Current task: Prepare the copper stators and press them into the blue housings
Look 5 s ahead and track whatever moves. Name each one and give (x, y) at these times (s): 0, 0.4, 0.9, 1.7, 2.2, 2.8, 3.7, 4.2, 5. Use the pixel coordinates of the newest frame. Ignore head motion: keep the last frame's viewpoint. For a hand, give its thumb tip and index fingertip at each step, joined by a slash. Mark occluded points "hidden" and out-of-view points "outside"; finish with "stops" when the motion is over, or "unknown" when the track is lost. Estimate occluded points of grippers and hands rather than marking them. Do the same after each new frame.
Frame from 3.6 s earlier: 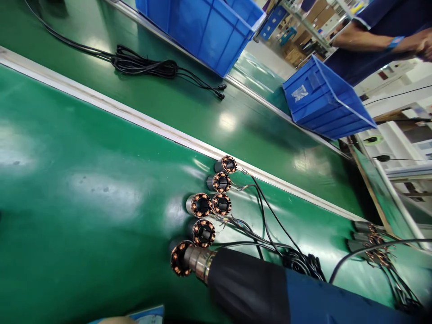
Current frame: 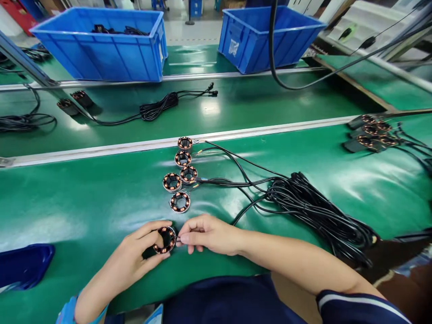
copper-wound stator: (165, 239) (165, 251) (164, 255) stops
copper-wound stator: (180, 202) (180, 202) (168, 210) (161, 221) (157, 231) stops
copper-wound stator: (172, 183) (172, 183) (172, 183) (172, 183) (170, 187) (172, 203) (168, 206) stops
copper-wound stator: (189, 175) (189, 175) (189, 175) (189, 175) (189, 175) (189, 175) (190, 174) (181, 183) (179, 187)
copper-wound stator: (183, 159) (183, 159) (183, 159) (183, 159) (183, 159) (183, 159) (183, 159) (183, 159) (177, 166)
left hand: (162, 248)/(158, 253) (162, 263)/(159, 261) (171, 222)/(173, 216) (153, 236)/(168, 236) (168, 200)/(179, 192) (160, 211)/(180, 218) (184, 183)/(191, 179) unknown
right hand: (179, 241)/(181, 246) (185, 232)/(186, 242) (196, 197)/(188, 198) (178, 214)/(179, 220) (202, 194)/(195, 190) (183, 193)/(185, 202) (199, 173)/(198, 182) (200, 176)/(197, 183) (189, 165)/(191, 171)

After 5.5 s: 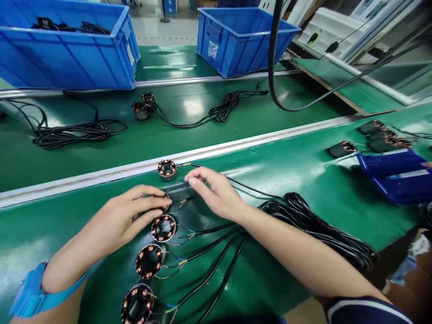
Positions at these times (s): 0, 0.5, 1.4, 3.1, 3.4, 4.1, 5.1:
copper-wound stator: outside outside outside (246, 182) (324, 163) stops
copper-wound stator: (149, 261) (149, 261) (149, 261) (263, 168) (334, 150) stops
copper-wound stator: (163, 228) (163, 228) (163, 228) (264, 154) (330, 139) stops
copper-wound stator: (163, 202) (158, 202) (158, 202) (238, 144) (308, 132) stops
copper-wound stator: (167, 169) (166, 168) (161, 184) (265, 141) (327, 128) stops
large bundle of black cables: (314, 229) (314, 229) (295, 222) outside outside (395, 156) (395, 156)
copper-wound stator: (149, 102) (149, 102) (149, 102) (149, 102) (149, 102) (229, 88) (179, 210)
copper-wound stator: (140, 110) (140, 110) (140, 110) (140, 110) (140, 110) (228, 95) (181, 233)
coiled black cable: (225, 107) (225, 107) (225, 107) (225, 107) (225, 107) (225, 107) (279, 202)
left hand: (160, 208)/(170, 199) (168, 177)/(172, 170) (129, 207)/(131, 177) (263, 199)/(267, 158) (263, 124)/(253, 101) (212, 110)/(217, 77) unknown
right hand: (189, 176)/(186, 179) (180, 159)/(182, 165) (307, 238)/(307, 202) outside outside (255, 158)/(264, 133) (268, 217)/(255, 201)

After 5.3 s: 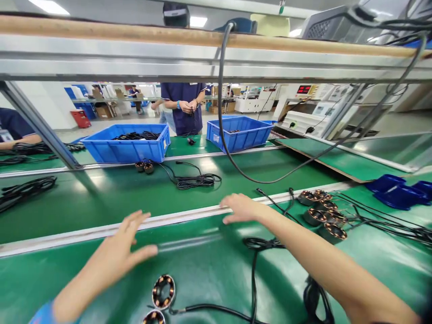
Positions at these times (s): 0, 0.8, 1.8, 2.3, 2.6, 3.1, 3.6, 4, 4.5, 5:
copper-wound stator: (163, 292) (163, 292) (163, 292) (164, 302) stops
copper-wound stator: (154, 319) (154, 319) (154, 319) outside stops
coiled black cable: (297, 274) (297, 274) (297, 274) (297, 278) (296, 281) (296, 289) stops
copper-wound stator: (140, 167) (157, 166) (162, 270) (160, 273) (168, 272) stops
copper-wound stator: (149, 167) (162, 167) (167, 246) (166, 249) (181, 252) stops
coiled black cable: (196, 181) (208, 186) (295, 264) (300, 262) (303, 260) (310, 257) stops
left hand: (154, 247)/(150, 216) (166, 171)/(161, 172) (160, 256)/(162, 253) (145, 313)/(156, 262) (133, 303)/(153, 261) outside/(146, 301) (143, 307)/(145, 311) (146, 312)/(149, 322) outside outside
right hand: (226, 222)/(219, 206) (208, 192)/(210, 185) (339, 303)/(291, 245) unknown

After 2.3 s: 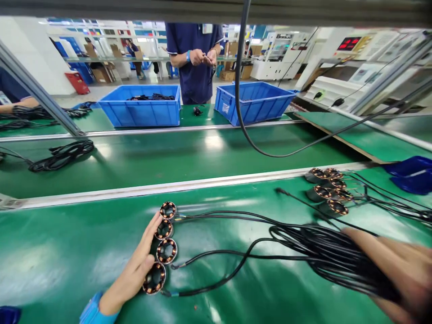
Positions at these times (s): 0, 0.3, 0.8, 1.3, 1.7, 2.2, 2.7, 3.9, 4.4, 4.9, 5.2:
coiled black cable: (278, 239) (281, 242) (287, 251) stops
copper-wound stator: (168, 212) (182, 214) stops
coiled black cable: (294, 229) (299, 228) (308, 226) stops
coiled black cable: (65, 155) (65, 155) (65, 155) (65, 155) (65, 155) (65, 155) (65, 155) (65, 155) (113, 133) (51, 63) hidden
left hand: (151, 257)/(159, 221) (140, 250)/(157, 220) (147, 265)/(152, 249) (149, 253)/(151, 255) (151, 257)/(154, 263) (148, 285)/(143, 263) (152, 287)/(146, 271) (134, 160)/(111, 152) (126, 141)/(119, 135) (55, 93)/(50, 70) (162, 134)/(177, 119)

